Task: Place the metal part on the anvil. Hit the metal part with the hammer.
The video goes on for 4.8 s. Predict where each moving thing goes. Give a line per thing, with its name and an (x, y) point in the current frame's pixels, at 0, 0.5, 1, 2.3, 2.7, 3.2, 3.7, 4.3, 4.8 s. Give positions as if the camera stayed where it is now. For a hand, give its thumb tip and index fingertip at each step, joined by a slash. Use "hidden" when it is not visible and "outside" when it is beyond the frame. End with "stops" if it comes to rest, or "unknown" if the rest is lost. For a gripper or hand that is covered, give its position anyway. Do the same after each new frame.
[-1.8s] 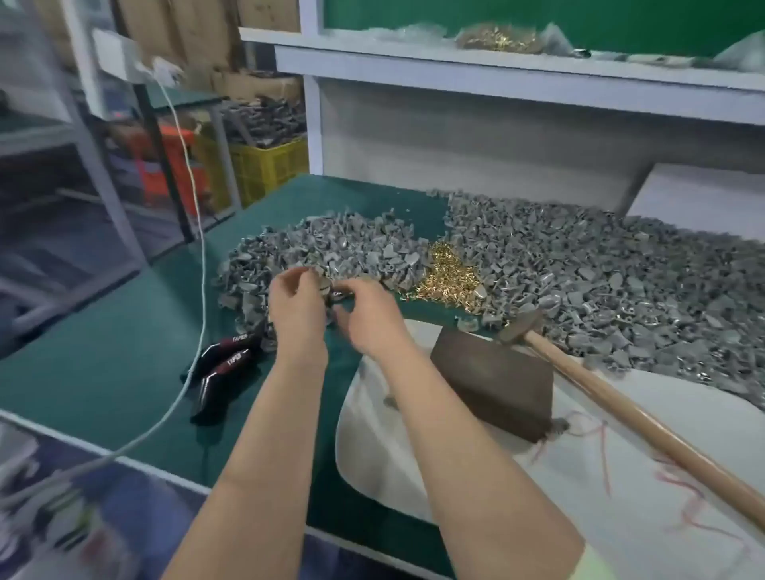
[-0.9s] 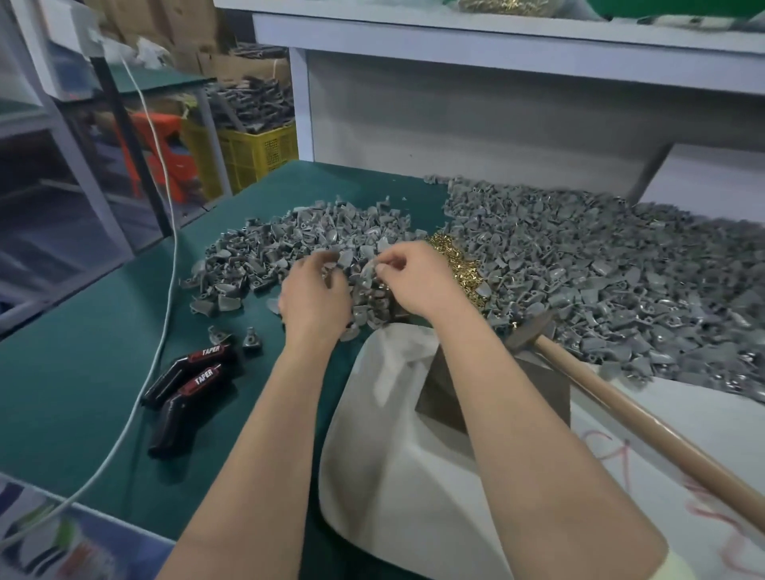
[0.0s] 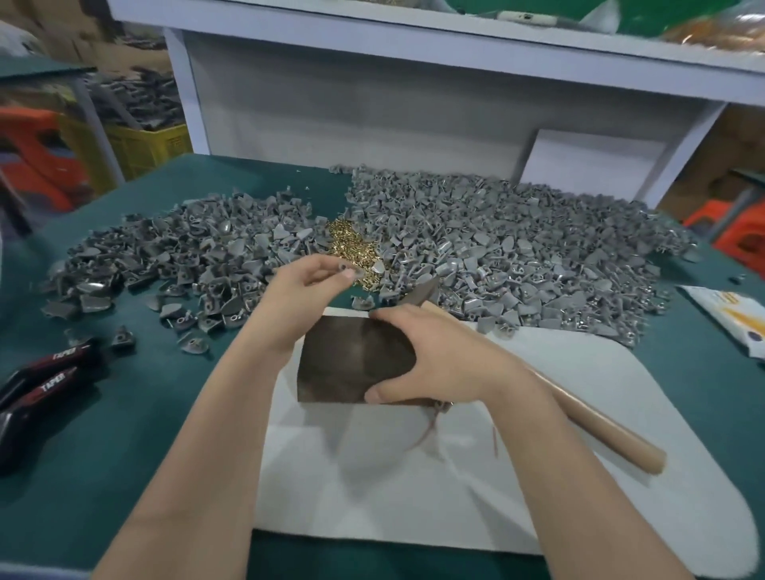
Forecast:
small grey metal part: (354, 273) (342, 302) hidden (386, 323) (386, 323) (383, 320) (382, 321) (382, 319) (379, 312)
left hand: (354, 271)/(362, 271) (344, 299)/(340, 299) (344, 290)/(338, 294) (390, 298)/(394, 297) (392, 295)/(396, 296) (385, 318)/(380, 319) (388, 320)/(378, 319) (387, 319)/(380, 320) (378, 311)/(367, 314)
right hand: (361, 391)/(365, 311) (369, 282)/(368, 277) (381, 266)/(378, 268) (394, 290)/(388, 288) (392, 289)/(391, 291) (388, 311)/(385, 316) (388, 307)/(387, 314) (388, 306)/(384, 307) (458, 314)/(474, 325)

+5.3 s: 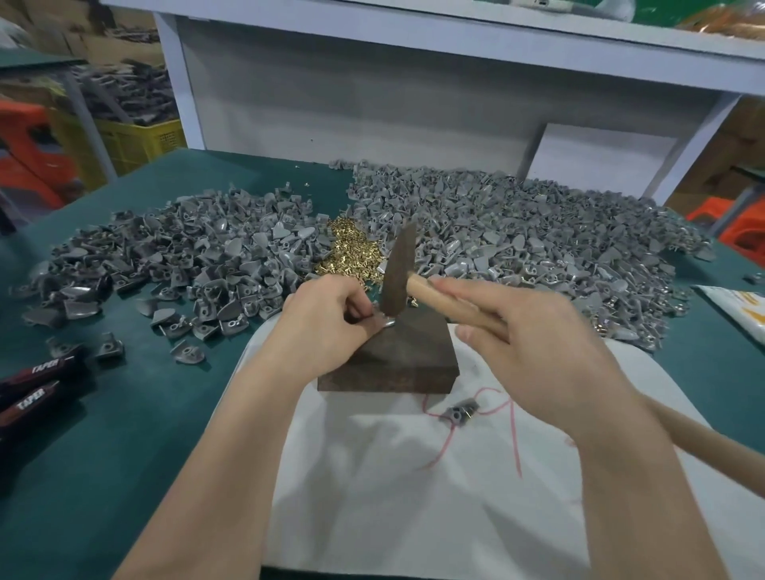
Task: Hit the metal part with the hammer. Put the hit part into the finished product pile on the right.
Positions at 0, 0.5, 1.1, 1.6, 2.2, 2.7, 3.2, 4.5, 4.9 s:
wooden-handled hammer: (580, 377) (577, 386) (549, 371) (599, 450) stops
small grey metal part: (386, 321) (387, 319) (388, 318) (383, 281) hidden hidden hidden hidden hidden
small grey metal part: hidden hidden hidden hidden hidden (295, 240) (322, 256) (404, 315) (406, 321)
left hand: (387, 318)/(372, 320) (385, 318)/(373, 321) (385, 315)/(376, 320) (381, 286)/(385, 284) (213, 258)/(209, 235) (260, 243)/(251, 219) (321, 255)/(318, 242) (412, 305)/(397, 312) (401, 318)/(403, 307)
right hand: (450, 323)/(419, 267) (454, 310)/(423, 249) (467, 303)/(463, 277) (379, 282)/(378, 279) (284, 295)/(275, 281) (288, 238)/(305, 270) (360, 266)/(356, 266) (409, 307)/(401, 310) (421, 296)/(407, 282)

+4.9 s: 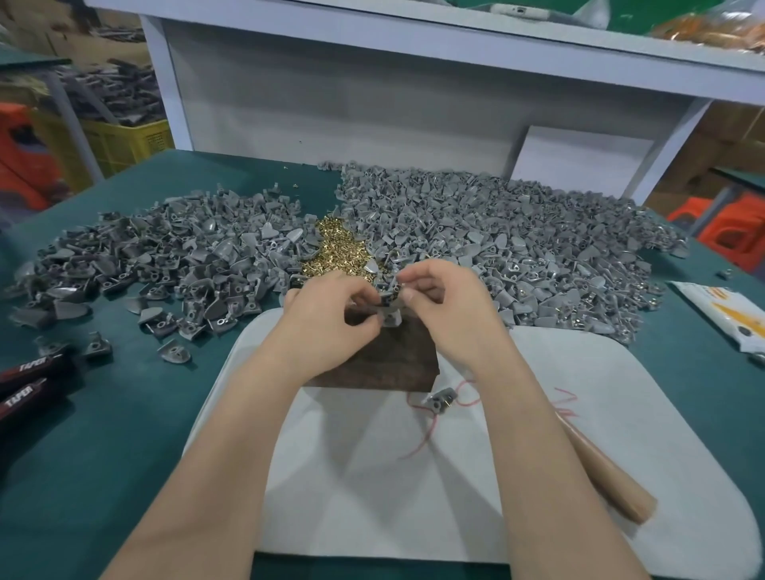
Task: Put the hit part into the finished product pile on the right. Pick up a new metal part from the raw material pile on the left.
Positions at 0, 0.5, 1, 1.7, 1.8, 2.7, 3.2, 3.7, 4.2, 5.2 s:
wooden-handled hammer: (568, 432) (568, 432) (568, 432) (568, 432) (568, 432) (568, 432) (568, 432) (568, 432) (568, 432) (531, 334)
small grey metal part: (390, 317) (389, 318) (389, 318) hidden hidden (386, 314) (384, 318) (382, 318) (383, 317) (369, 308)
left hand: (385, 314)/(387, 304) (385, 285)/(389, 282) (343, 282)/(351, 280) (321, 264)/(323, 264) (322, 263)/(324, 263) (389, 317)/(384, 300) (382, 314)/(380, 316) (385, 314)/(377, 316) (384, 314)/(377, 316) (362, 306)/(355, 317)
right hand: (405, 293)/(391, 279) (393, 283)/(392, 282) (404, 291)/(397, 293) (360, 282)/(362, 267) (361, 285)/(368, 263) (391, 300)/(396, 296) (382, 307)/(382, 311) (387, 302)/(389, 309) (388, 303)/(389, 311) (452, 266)/(450, 205)

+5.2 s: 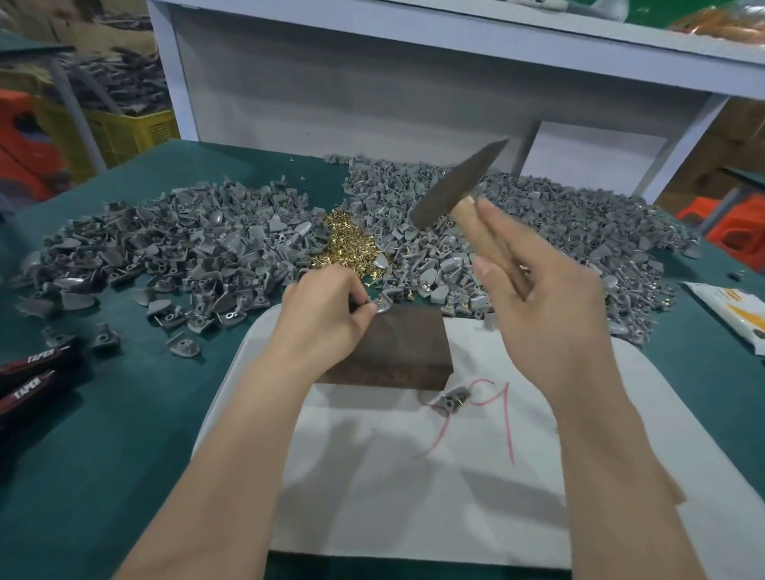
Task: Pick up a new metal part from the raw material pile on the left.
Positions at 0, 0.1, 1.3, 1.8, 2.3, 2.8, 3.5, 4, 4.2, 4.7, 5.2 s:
wooden-handled hammer: (559, 335) (539, 372) (526, 341) (549, 345) stops
small grey metal part: (381, 304) (381, 306) (380, 306) (387, 278) hidden hidden hidden hidden hidden hidden hidden
small grey metal part: hidden hidden hidden hidden hidden (297, 249) (349, 248) (327, 242) (334, 239) (374, 262) (395, 343)
left hand: (374, 302)/(366, 313) (373, 302)/(365, 308) (372, 297)/(368, 310) (379, 287)/(387, 283) (256, 220)/(247, 199) (250, 228)/(244, 197) (338, 239)/(343, 237) (320, 230)/(324, 232) (339, 246)/(333, 231) (376, 263)/(387, 241) (384, 287)/(393, 284)
right hand: (470, 263)/(470, 199) (430, 303)/(406, 251) (467, 285)/(465, 256) (387, 282)/(381, 274) (304, 275)/(298, 255) (297, 247)/(290, 250) (361, 244)/(349, 238) (356, 279)/(359, 268) (355, 278)/(358, 276) (420, 248)/(409, 252) (405, 283)/(402, 277)

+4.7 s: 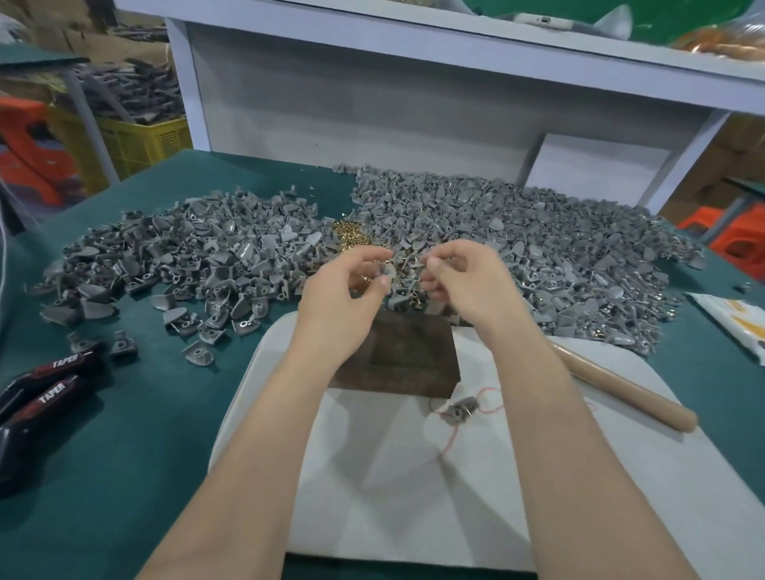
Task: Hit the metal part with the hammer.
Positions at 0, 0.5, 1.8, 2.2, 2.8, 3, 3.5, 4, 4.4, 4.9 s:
small grey metal part: (386, 273) (406, 352) (388, 293) (394, 302) (400, 307) (400, 307) (400, 313) (401, 300) (395, 321) (392, 320)
grey metal part with brass pin: (460, 410) (460, 410) (487, 383) hidden hidden hidden hidden hidden hidden hidden
left hand: (388, 274)/(399, 253) (395, 297)/(404, 294) (409, 300)/(411, 275) (401, 306)/(398, 292) (397, 301)/(404, 289) (400, 299)/(406, 294) (398, 294)/(404, 293) (401, 304)/(406, 293) (395, 318)/(394, 321) (396, 317)/(393, 321)
right hand: (429, 259)/(420, 263) (415, 293)/(413, 287) (474, 367)/(491, 389) (483, 257)/(463, 249) (413, 299)/(403, 289) (406, 295)/(407, 282) (407, 287)/(402, 293) (407, 292)/(401, 300) (399, 308)/(395, 313) (396, 304)/(395, 310)

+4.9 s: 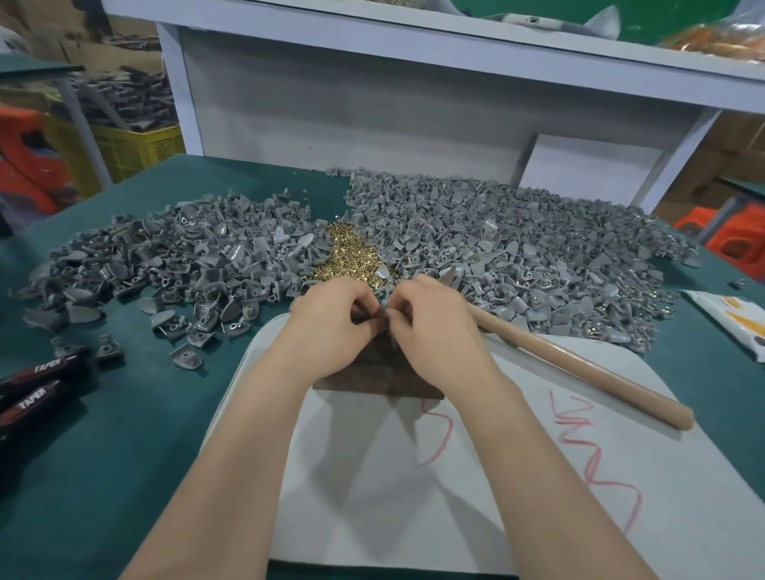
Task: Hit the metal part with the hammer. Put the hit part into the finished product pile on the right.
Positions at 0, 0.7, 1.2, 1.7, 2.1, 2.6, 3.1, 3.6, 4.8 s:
right hand: (387, 304)/(386, 309) (386, 309)/(380, 309) (393, 308)/(389, 312) (389, 311)/(388, 313) (394, 308)/(390, 314) (392, 303)/(388, 308) (387, 306)/(384, 311) (390, 300)/(389, 310) (481, 323)/(498, 334)

